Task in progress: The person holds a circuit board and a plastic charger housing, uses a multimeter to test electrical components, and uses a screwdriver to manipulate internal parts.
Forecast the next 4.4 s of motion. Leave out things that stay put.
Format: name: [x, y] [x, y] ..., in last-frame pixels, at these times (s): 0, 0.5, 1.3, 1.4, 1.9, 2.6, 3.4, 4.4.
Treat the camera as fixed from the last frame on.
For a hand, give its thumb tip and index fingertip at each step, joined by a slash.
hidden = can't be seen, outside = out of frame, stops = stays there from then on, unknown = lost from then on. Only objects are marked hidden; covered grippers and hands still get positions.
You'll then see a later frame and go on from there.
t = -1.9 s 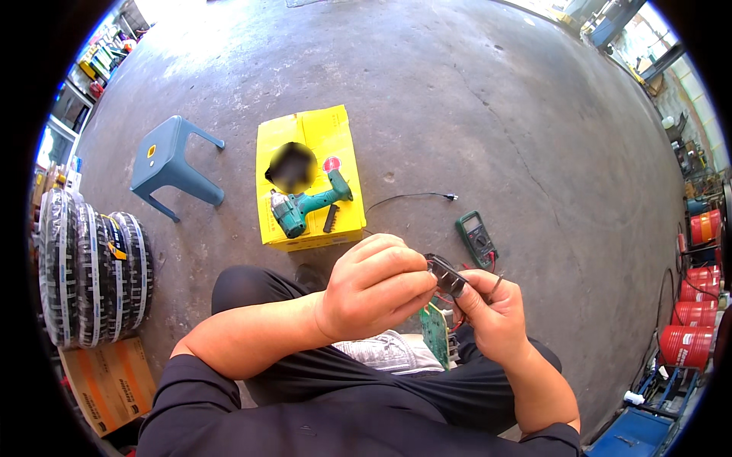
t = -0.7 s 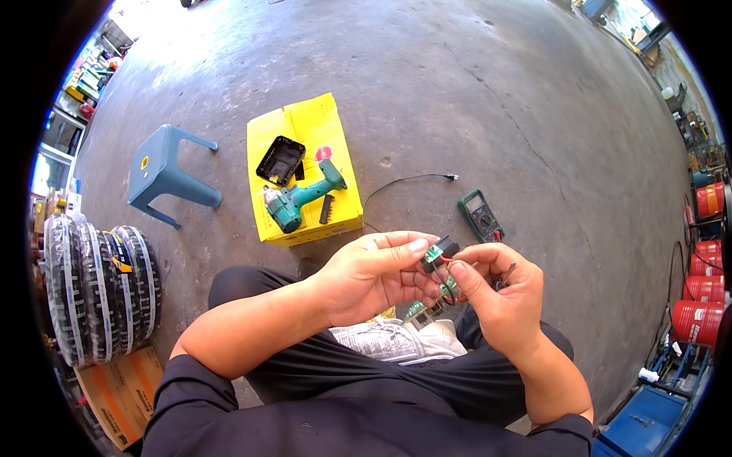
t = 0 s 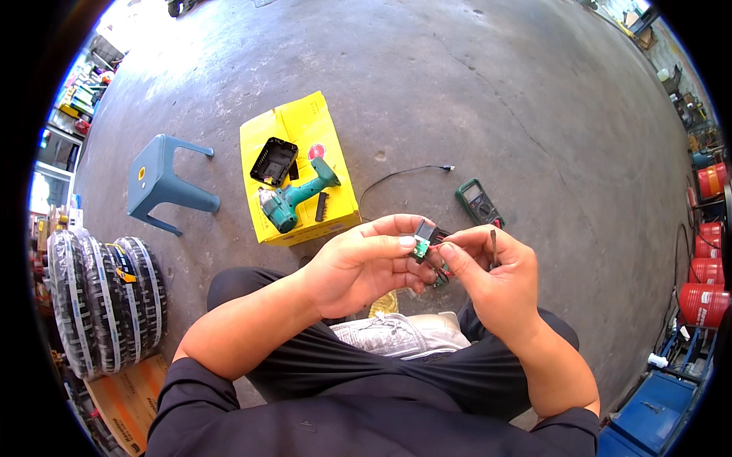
green circuit board: [432, 278] [413, 266] [363, 208] [348, 204] [358, 201] [351, 207] [390, 214] [392, 215]
black charger terminal connector: [427, 240] [415, 233] [327, 172] [317, 163] [317, 164] [317, 164] [363, 180] [378, 178]
red multimeter probe: hidden hidden [479, 235] [479, 235] [474, 235] [410, 231] [420, 232] [491, 199]
thin metal screwdriver: [494, 247] [469, 245] [406, 297] hidden hidden hidden hidden hidden
left hand: [406, 238]/[429, 224] [404, 243]/[412, 218] [316, 171]/[324, 165] [302, 164]/[311, 159] [307, 166]/[313, 162] [310, 166]/[314, 160] [360, 192]/[364, 177] [370, 196]/[375, 172]
right hand: [447, 250]/[446, 246] [431, 249]/[433, 243] [418, 297]/[417, 295] [435, 277]/[434, 275] [481, 252]/[481, 248] [411, 246]/[409, 245] [423, 247]/[423, 246] [489, 218]/[492, 214]

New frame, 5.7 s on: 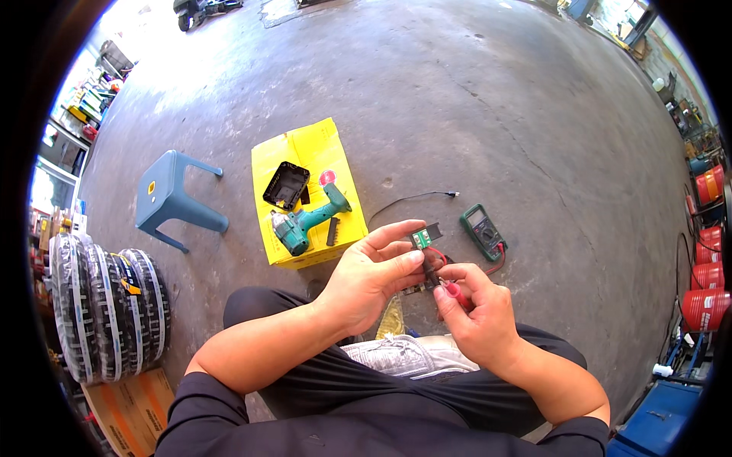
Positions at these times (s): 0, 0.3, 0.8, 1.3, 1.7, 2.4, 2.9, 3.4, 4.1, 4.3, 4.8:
green circuit board: [419, 287] [421, 286] [405, 267] [427, 275] [443, 306] [437, 339] [439, 329] [436, 323] [436, 327] stops
black charger terminal connector: [426, 236] [426, 240] [402, 215] [389, 223] [391, 263] [405, 348] [408, 324] [403, 286] [388, 305] [376, 322] [389, 316]
red multimeter probe: [452, 289] [457, 292] [505, 237] [507, 297] [531, 271] [474, 324] [479, 315] [479, 301] [484, 311] [486, 329] [473, 333]
black multimeter probe: [432, 278] [433, 284] [407, 286] [375, 303] [380, 331] hidden hidden [393, 340] [390, 358] [390, 355] [391, 350]
left hand: [418, 255]/[422, 224] [417, 256]/[423, 227] [387, 228]/[397, 204] [358, 238]/[384, 199] [363, 275]/[395, 234] [367, 350]/[401, 324] [371, 332]/[410, 300] [370, 293]/[410, 251] [349, 314]/[391, 275] [337, 325]/[379, 292] [363, 296]/[395, 290]
right hand: [440, 294]/[443, 277] [434, 299]/[439, 283] [507, 256]/[494, 238] [509, 270]/[482, 251] [501, 268]/[476, 257] [451, 328]/[431, 353] [454, 318]/[428, 332] [456, 298]/[429, 313] [461, 309]/[432, 323] [461, 335]/[433, 339] [450, 340]/[433, 338]

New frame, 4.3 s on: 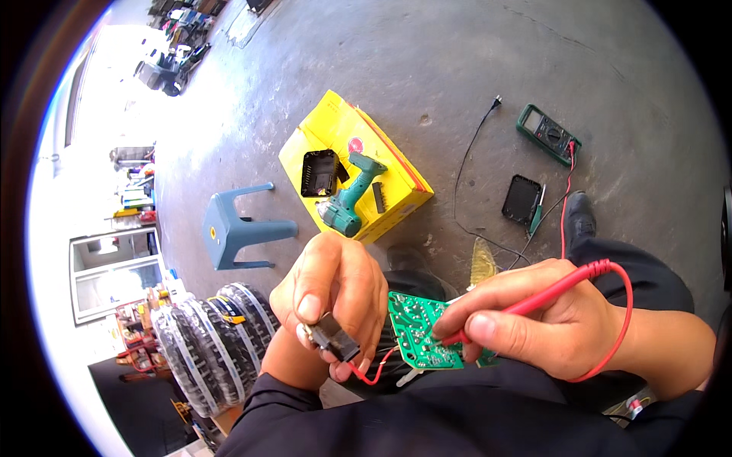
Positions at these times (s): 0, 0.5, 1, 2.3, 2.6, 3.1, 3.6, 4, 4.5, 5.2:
green circuit board: [426, 331] [439, 329] [439, 319] [435, 299] [432, 297] [430, 299] [429, 299] [429, 302] [426, 300] [425, 298]
black charger terminal connector: [332, 338] [339, 331] [341, 275] [326, 268] [324, 267] [324, 267] [324, 265] [323, 266] [322, 261] [332, 259]
red multimeter probe: [524, 306] [514, 306] [516, 282] [525, 335] [517, 326] stops
black multimeter probe: [363, 373] [368, 364] [373, 355] hidden hidden hidden hidden hidden hidden [355, 341]
left hand: [302, 344]/[297, 314] [306, 312]/[312, 309] [311, 293]/[322, 240] [300, 293]/[303, 237] [298, 292]/[299, 228] [299, 290]/[299, 230] [298, 290]/[299, 231] [303, 283]/[304, 227] [299, 282]/[302, 223] [300, 286]/[309, 223]
right hand: [476, 327]/[448, 330] [467, 331]/[455, 324] [471, 300]/[457, 299] [473, 348]/[466, 310] [477, 337]/[473, 302] [472, 339]/[469, 308] [473, 339]/[470, 309] [475, 336]/[468, 311] [474, 331]/[467, 305] [469, 335]/[460, 305]

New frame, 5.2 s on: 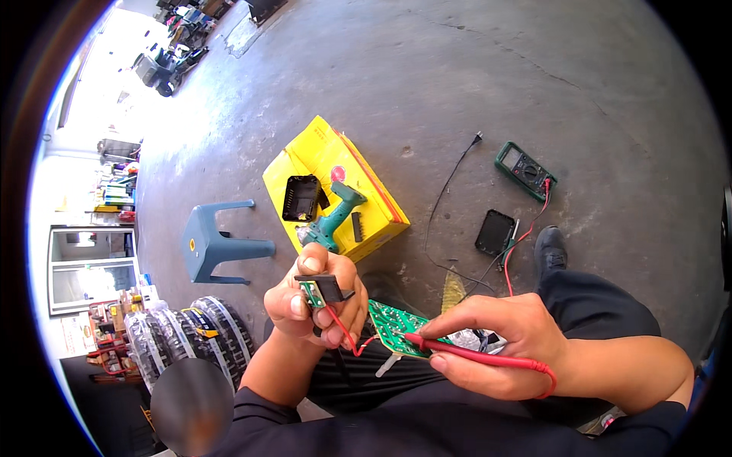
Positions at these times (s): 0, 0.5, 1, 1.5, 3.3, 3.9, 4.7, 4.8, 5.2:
green circuit board: [401, 329] [403, 329] [402, 330] [402, 329] [444, 270] [450, 265] [455, 265] [455, 263] [454, 273]
black charger terminal connector: [320, 290] [315, 285] [313, 285] [314, 285] [389, 239] [381, 241] [394, 240] [395, 241] [394, 248]
red multimeter probe: [478, 356] [475, 357] [473, 359] hidden [472, 321] [482, 322] stops
black multimeter probe: [339, 363] [340, 364] [342, 364] [344, 364] [408, 306] [415, 307] [421, 304] [422, 305] [421, 310]
left hand: [289, 312]/[303, 257] [288, 305]/[298, 251] [291, 301]/[300, 250] [291, 303]/[301, 252] [377, 270]/[376, 217] [376, 265]/[379, 212] [390, 263]/[391, 217] [390, 264]/[392, 216] [391, 274]/[390, 223]

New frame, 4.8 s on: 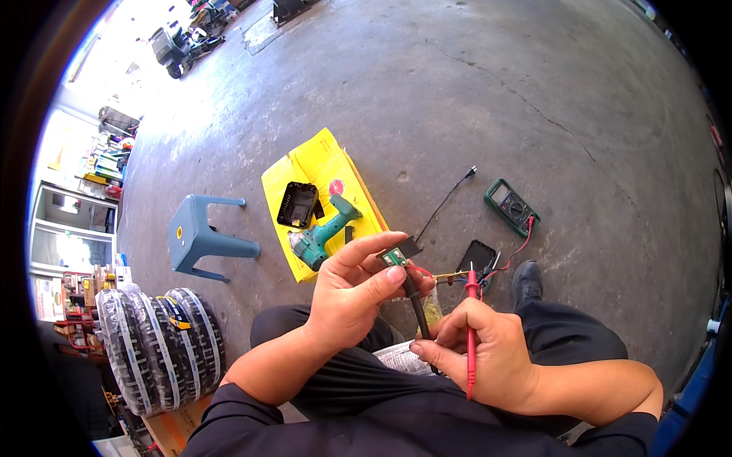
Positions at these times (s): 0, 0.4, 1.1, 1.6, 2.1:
green circuit board: [451, 278] [450, 285] [415, 320] [403, 327] [405, 324]
black charger terminal connector: [400, 252] [400, 259] [366, 321] [346, 350] [350, 339]
red multimeter probe: [471, 329] [470, 332] [512, 321] [479, 346] [467, 352]
black multimeter probe: [419, 311] [418, 316] [371, 369] hidden hidden
left hand: [394, 272]/[400, 231] [395, 281]/[399, 236] [349, 343]/[366, 302] [326, 365]/[337, 335] [330, 358]/[343, 324]
right hand: [419, 349]/[449, 339] [417, 353]/[446, 341] [480, 324]/[459, 286] [443, 365]/[424, 332] [430, 366]/[413, 339]

